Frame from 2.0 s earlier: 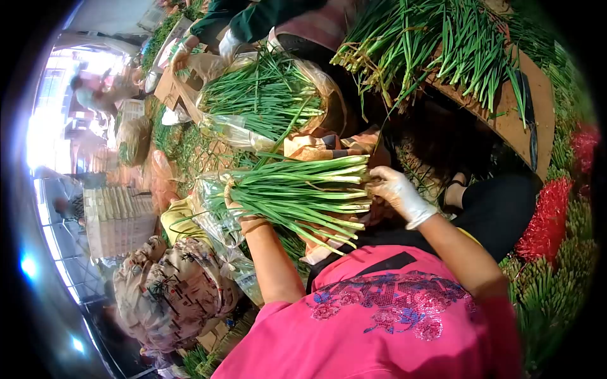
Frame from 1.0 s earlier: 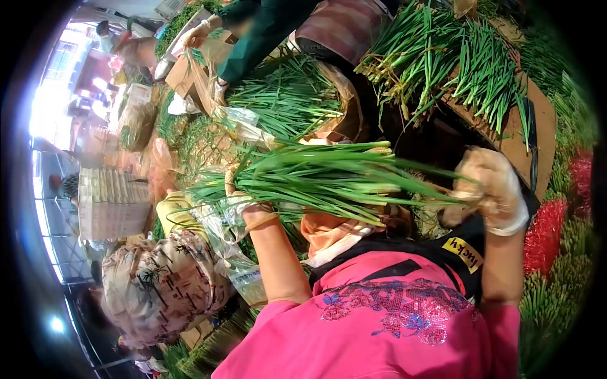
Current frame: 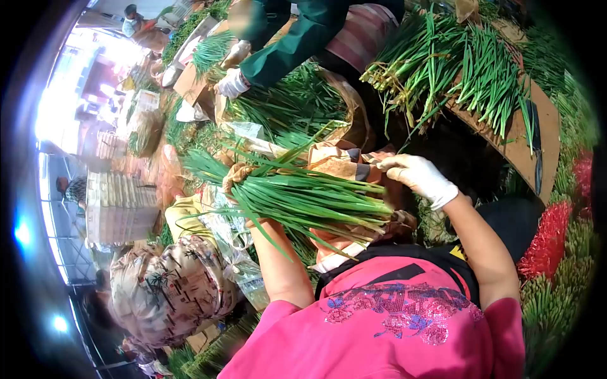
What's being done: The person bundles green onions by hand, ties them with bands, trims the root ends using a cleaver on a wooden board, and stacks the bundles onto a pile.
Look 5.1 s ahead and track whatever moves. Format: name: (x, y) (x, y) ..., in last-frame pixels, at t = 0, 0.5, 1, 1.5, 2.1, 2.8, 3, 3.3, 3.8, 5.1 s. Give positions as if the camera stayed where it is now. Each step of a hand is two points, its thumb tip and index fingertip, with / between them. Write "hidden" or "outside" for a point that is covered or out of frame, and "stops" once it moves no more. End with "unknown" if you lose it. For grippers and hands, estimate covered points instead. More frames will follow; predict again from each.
bunch of green onions: (299, 196) (283, 195) (262, 169) (265, 188) (281, 222) (275, 246) (275, 207) (279, 188) (304, 182) (364, 74)
left hand: (226, 179)/(228, 186) (219, 179)/(223, 173) (220, 152)/(209, 104) (162, 163)/(157, 117) (155, 169)/(159, 183) (154, 214)/(154, 226) (182, 189)/(179, 203) (162, 174)/(140, 151) (196, 158)/(177, 114) (416, 96)/(402, 71)
right hand: (389, 174)/(384, 164) (402, 212)/(398, 198) (416, 176)/(414, 143) (468, 178)/(468, 174) (430, 240)/(418, 196) (335, 208)/(317, 173) (428, 93)/(404, 88) (500, 121)/(491, 122) (405, 189)/(396, 175) (409, 60)/(403, 48)

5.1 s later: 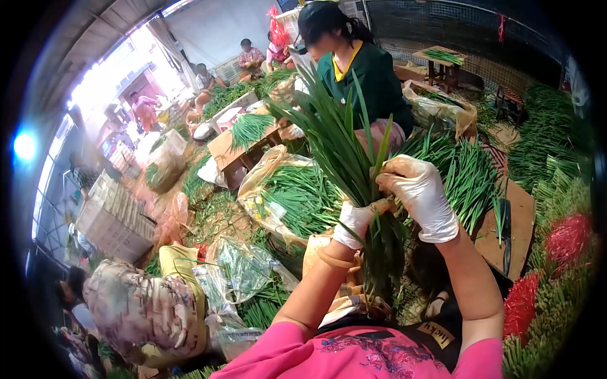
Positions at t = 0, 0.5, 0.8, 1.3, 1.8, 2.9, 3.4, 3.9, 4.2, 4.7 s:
bunch of green onions: (362, 185) (371, 194) (346, 198) (452, 169) (487, 232) (487, 261) (490, 256) (497, 260) (485, 258) (493, 257)
left hand: (388, 199)/(384, 184) (390, 205)/(390, 187) (348, 179)/(353, 181) (467, 192)/(464, 165) (430, 260)/(425, 253) (386, 218)/(387, 217) (426, 269)/(428, 254) (361, 224)/(363, 225) (424, 279)/(428, 271) (363, 231)/(367, 227)
right hand: (382, 180)/(382, 173) (498, 140)/(490, 152) (574, 179)/(573, 186) (423, 210)/(437, 192) (503, 219)/(504, 211) (522, 241)/(516, 235) (527, 238)/(520, 232) (533, 245)/(526, 238) (525, 241)/(518, 234) (532, 247)/(525, 240)

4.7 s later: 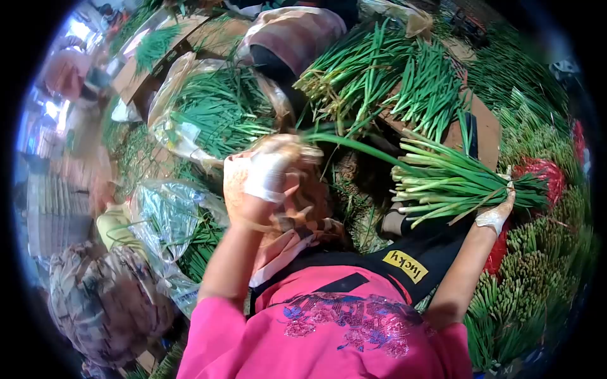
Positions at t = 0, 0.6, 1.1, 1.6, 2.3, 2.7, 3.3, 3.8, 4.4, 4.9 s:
bunch of green onions: (465, 182) (481, 171) (488, 183) (481, 178) (476, 170) (501, 183) (498, 186) (500, 184) (554, 156) (549, 119)
left hand: (295, 151)/(300, 143) (439, 192)/(432, 174) (297, 138)/(299, 134) (435, 188)/(431, 173) (369, 119)/(380, 119) (335, 141)/(338, 120) (454, 183)/(456, 161) (420, 106)/(422, 110) (322, 146)/(323, 139) (510, 152)/(505, 145)
right hand: (511, 185)/(503, 173) (494, 161)/(497, 150) (522, 175)/(513, 162) (504, 173)/(499, 148) (497, 158)/(494, 146) (543, 175)/(532, 166) (515, 176)/(508, 152) (505, 176)/(507, 152) (578, 137)/(571, 129) (558, 117)/(548, 103)

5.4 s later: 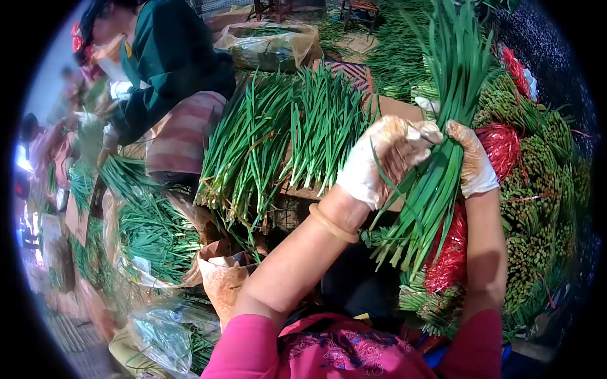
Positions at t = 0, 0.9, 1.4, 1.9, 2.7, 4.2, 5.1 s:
bunch of green onions: (441, 156) (402, 145) (402, 145) (402, 145) (402, 145) hidden hidden
bunch of cleaned green onions: (325, 128) (325, 128) (329, 129) (327, 142) (324, 146) (378, 140) (378, 140)
bunch of untrimmed green onions: (247, 147) (247, 147) (247, 147) (247, 147) (247, 147) (251, 161) (230, 83)
left hand: (400, 124)/(409, 131) (294, 242)/(296, 230) (318, 147)/(301, 134) (318, 155)/(299, 149) (317, 165)/(300, 141) (236, 139)/(232, 134) (236, 110)/(233, 72)
right hand: (453, 122)/(431, 113) (412, 128)/(421, 113) (350, 158)/(359, 151) (341, 171)/(352, 153) (390, 114)/(389, 113) (237, 134)/(236, 136) (177, 91)/(185, 46)

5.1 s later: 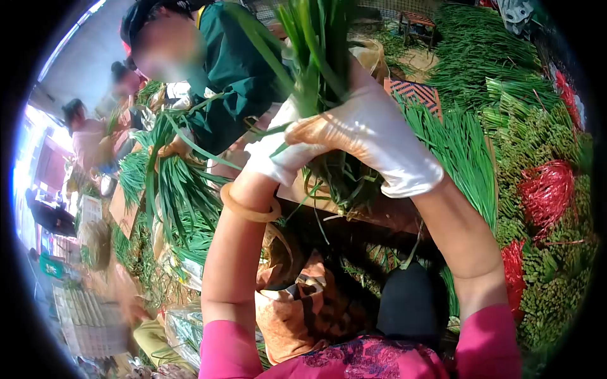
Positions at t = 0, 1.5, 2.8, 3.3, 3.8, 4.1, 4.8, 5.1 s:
bunch of untrimmed green onions: (327, 104) (242, 319) (235, 378) (254, 333) (259, 324) (260, 322) (260, 324) (263, 319)
left hand: (350, 143)/(341, 97) (172, 315)/(175, 309) (193, 369)/(187, 354) (180, 332)/(182, 326) (190, 342)/(192, 333) (191, 345)/(194, 338) (197, 345)/(199, 336) (205, 346)/(207, 337)
right hand: (297, 116)/(301, 61) (351, 296)/(344, 300) (285, 288)/(281, 282) (366, 284)/(367, 290) (345, 307)/(337, 303) (331, 302)/(331, 301) (386, 259)/(376, 262) (325, 334)/(320, 322)

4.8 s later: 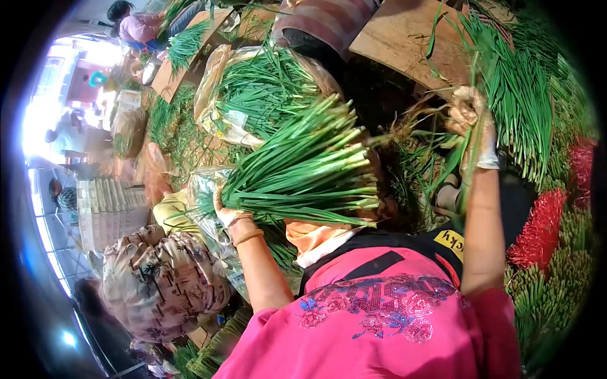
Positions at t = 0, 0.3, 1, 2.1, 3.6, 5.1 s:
bunch of untrimmed green onions: (294, 172) (299, 166) (298, 162) (287, 179) (285, 178) (273, 190)
left hand: (216, 190)/(221, 180) (225, 191)/(230, 181) (225, 194)/(227, 188) (212, 190)/(211, 177) (203, 191)/(202, 186) (205, 199)/(205, 190)
right hand: (455, 95)/(445, 98) (368, 182)/(365, 171) (469, 151)/(466, 145) (404, 160)/(401, 148) (417, 168)/(417, 167) (365, 173)/(363, 174)

